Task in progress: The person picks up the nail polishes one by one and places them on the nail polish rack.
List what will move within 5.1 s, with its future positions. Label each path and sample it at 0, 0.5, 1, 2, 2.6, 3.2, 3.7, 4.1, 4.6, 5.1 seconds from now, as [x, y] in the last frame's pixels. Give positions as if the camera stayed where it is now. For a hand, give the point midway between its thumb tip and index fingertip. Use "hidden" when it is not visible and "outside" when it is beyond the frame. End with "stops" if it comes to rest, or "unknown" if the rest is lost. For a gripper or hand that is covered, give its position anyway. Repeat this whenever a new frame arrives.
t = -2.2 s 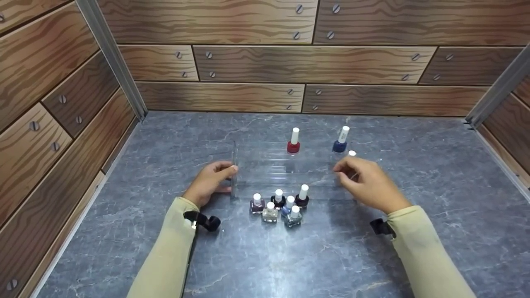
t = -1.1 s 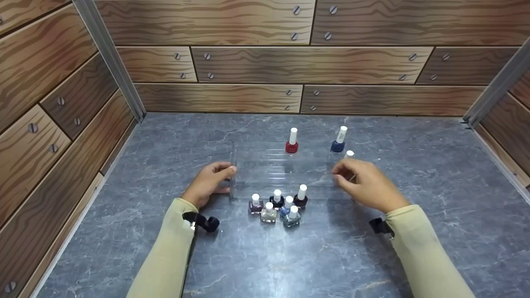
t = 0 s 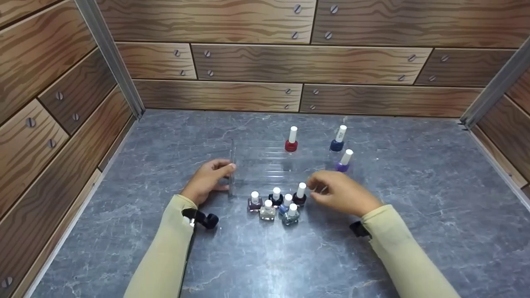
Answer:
dark burgundy nail polish with tall white cap: [300, 195] [299, 194] [301, 195] [300, 195] [301, 195] [304, 197] [308, 191] [309, 177] [315, 164] [316, 163]
right hand: [315, 194] [305, 198] [306, 202] [307, 203] [308, 203] [311, 203] [314, 199] [313, 183] [320, 169] [320, 168]

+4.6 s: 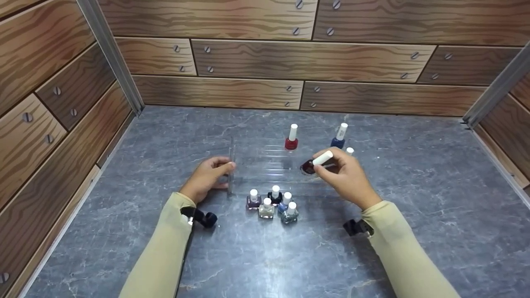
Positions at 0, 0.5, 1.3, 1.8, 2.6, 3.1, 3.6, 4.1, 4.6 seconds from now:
dark burgundy nail polish with tall white cap: [316, 162] [316, 162] [317, 161] [305, 157] [291, 158] stops
right hand: [320, 168] [321, 166] [321, 166] [310, 164] [296, 162] [293, 160] [297, 160] [313, 155] [334, 157]

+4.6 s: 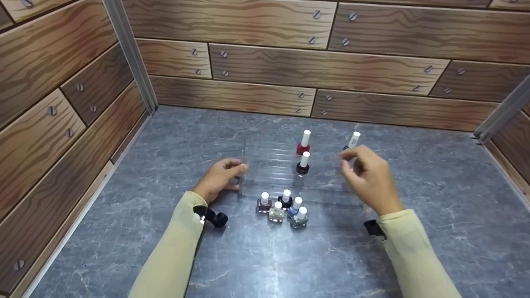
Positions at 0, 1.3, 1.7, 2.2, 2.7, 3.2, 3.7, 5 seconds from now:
gray-green glitter nail polish with white cap: [300, 219] [300, 219] [299, 218] [302, 216] [309, 212] stops
right hand: [346, 164] [318, 217] [309, 220] [310, 218] [314, 217] stops

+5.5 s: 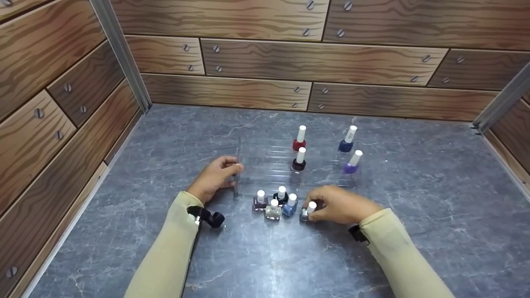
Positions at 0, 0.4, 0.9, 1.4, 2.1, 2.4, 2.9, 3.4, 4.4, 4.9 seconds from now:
gray-green glitter nail polish with white cap: [308, 212] [307, 211] [312, 205] [316, 201] [313, 184] [311, 165] [284, 142] [259, 135] [256, 140] [254, 140]
right hand: [313, 218] [311, 216] [317, 211] [321, 209] [316, 190] [313, 173] [287, 148] [266, 141] [264, 145] [264, 139]

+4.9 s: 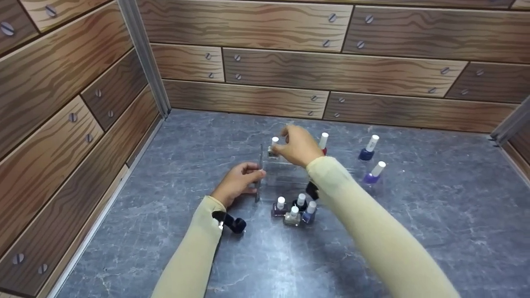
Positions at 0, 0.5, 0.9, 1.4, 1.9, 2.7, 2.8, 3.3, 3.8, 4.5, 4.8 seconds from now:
small light blue nail polish with white cap: [310, 213] [310, 213] [310, 213] [309, 213] [309, 214] [320, 218] stops
right hand: [284, 147] [327, 182] [322, 208] [316, 214] [316, 215] [326, 218] [327, 219] [325, 221] [331, 223] stops

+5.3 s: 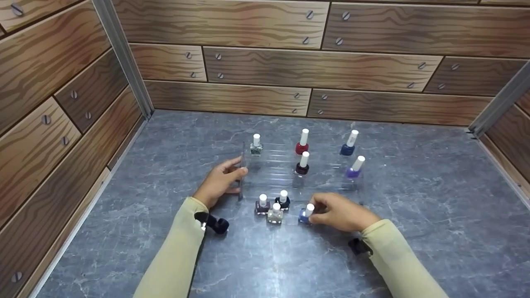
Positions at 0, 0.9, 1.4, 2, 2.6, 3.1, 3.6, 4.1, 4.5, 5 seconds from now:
small light blue nail polish with white cap: [306, 214] [307, 214] [307, 214] [306, 214] [303, 205] [296, 170] [276, 158] [260, 154] [256, 160] [254, 164]
right hand: [317, 220] [316, 220] [317, 220] [316, 220] [310, 210] [302, 178] [284, 163] [268, 161] [266, 166] [263, 168]

